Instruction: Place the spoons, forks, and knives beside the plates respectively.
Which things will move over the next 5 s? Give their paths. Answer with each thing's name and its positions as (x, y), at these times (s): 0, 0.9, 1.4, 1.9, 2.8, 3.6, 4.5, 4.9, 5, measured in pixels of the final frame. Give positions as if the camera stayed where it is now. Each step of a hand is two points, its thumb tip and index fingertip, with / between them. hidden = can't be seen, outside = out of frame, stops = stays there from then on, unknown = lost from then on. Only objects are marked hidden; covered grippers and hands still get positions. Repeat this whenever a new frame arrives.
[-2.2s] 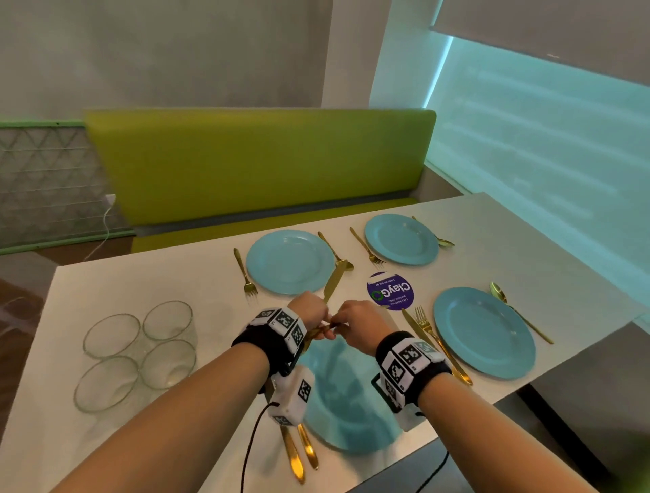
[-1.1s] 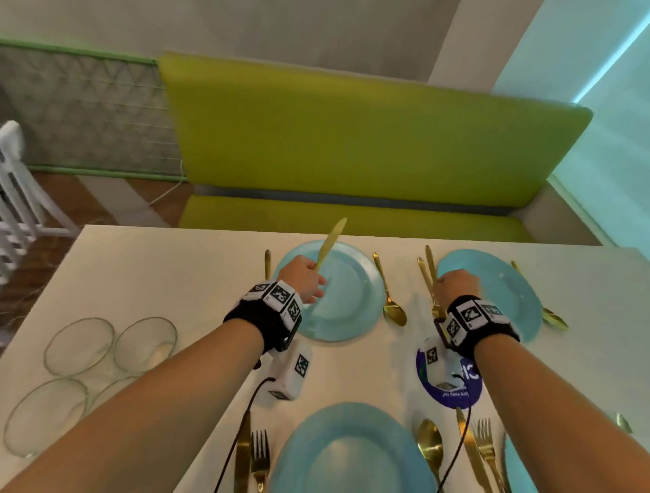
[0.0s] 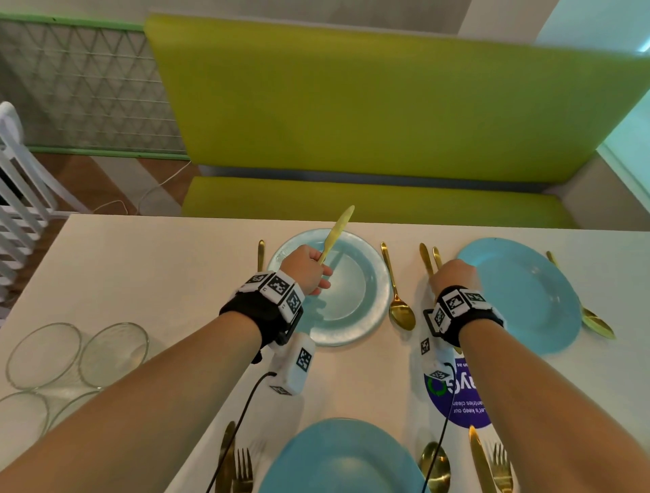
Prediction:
gold table knife: (432, 276) (432, 276) (438, 295) stops
gold table knife: (328, 246) (330, 253) (333, 277) (285, 346) (236, 295) (250, 272) (244, 273) (246, 291) (246, 291)
left hand: (318, 262)/(324, 256) (319, 270)/(326, 264) (324, 289)/(329, 285) (262, 380)/(279, 357) (131, 245)/(132, 250) (160, 209)/(167, 213) (156, 215)/(152, 220) (145, 232)/(146, 237) (142, 241)/(145, 248)
right hand: (444, 277)/(444, 285) (443, 277)/(444, 285) (358, 285)/(348, 271) (273, 366)/(269, 352) (224, 296)/(249, 297) (248, 273)/(257, 276) (250, 270)/(250, 275) (264, 275)/(287, 287) (263, 287)/(286, 297)

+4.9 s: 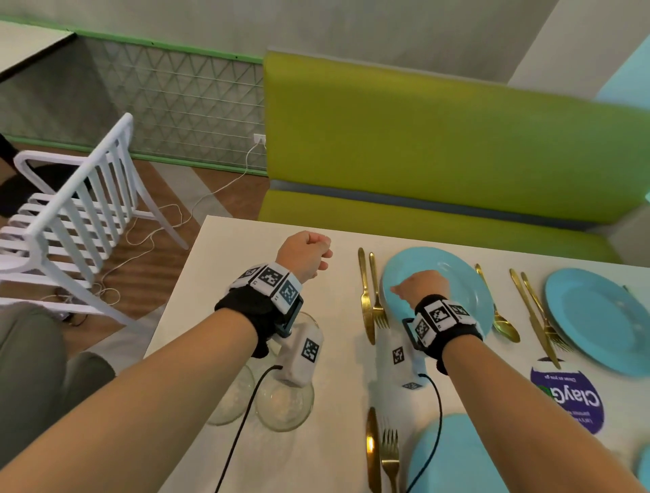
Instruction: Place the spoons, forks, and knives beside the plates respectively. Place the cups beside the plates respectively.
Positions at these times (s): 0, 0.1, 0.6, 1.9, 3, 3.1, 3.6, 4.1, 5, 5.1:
clear drinking glass: (233, 396) (233, 396) (233, 396) (226, 395) (564, 362) (580, 359) (601, 363) (612, 381) (616, 395) (616, 395)
clear drinking glass: (284, 403) (284, 403) (284, 403) (286, 401) outside outside outside outside outside outside
left hand: (326, 237)/(330, 241) (333, 244)/(337, 249) (349, 435)/(345, 442) (245, 424)/(221, 363) (588, 407)/(539, 334) (604, 403)/(555, 333) (631, 402)/(585, 340) (641, 421)/(598, 358) (626, 431)/(573, 351) (608, 426)/(556, 356)
right hand: (393, 282)/(409, 294) (397, 292)/(412, 303) (353, 407)/(355, 406) (263, 426)/(306, 381) outside outside outside outside outside outside

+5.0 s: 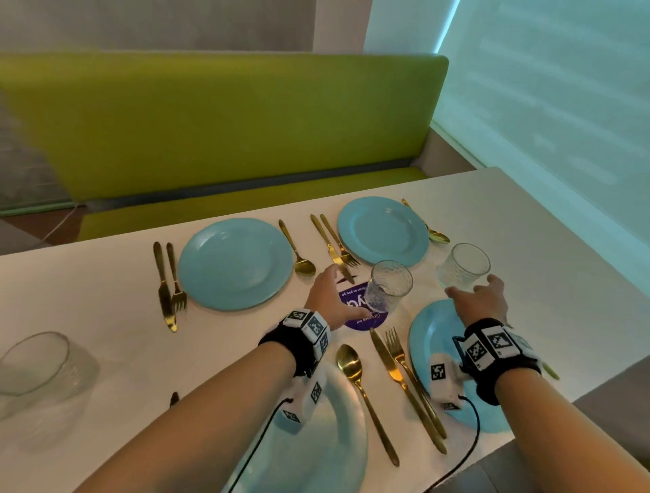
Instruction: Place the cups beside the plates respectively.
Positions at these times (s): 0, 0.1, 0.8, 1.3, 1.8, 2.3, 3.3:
clear drinking glass: (5, 384) (5, 384) (5, 384) outside (9, 366) (149, 323) (214, 324)
clear drinking glass: (39, 366) (39, 366) (39, 366) (37, 366) (85, 349) (272, 306) (321, 306)
left hand: (372, 311)/(338, 265) (350, 314)/(319, 275) (0, 437)/outside (4, 416)/outside (25, 397)/outside (160, 357)/(134, 308) (231, 354)/(198, 310)
right hand: (450, 287)/(490, 277) (436, 283)/(475, 269) (49, 408)/(104, 345) (21, 409)/(81, 339) (65, 381)/(120, 333) (249, 326)/(293, 304) (301, 328)/(338, 304)

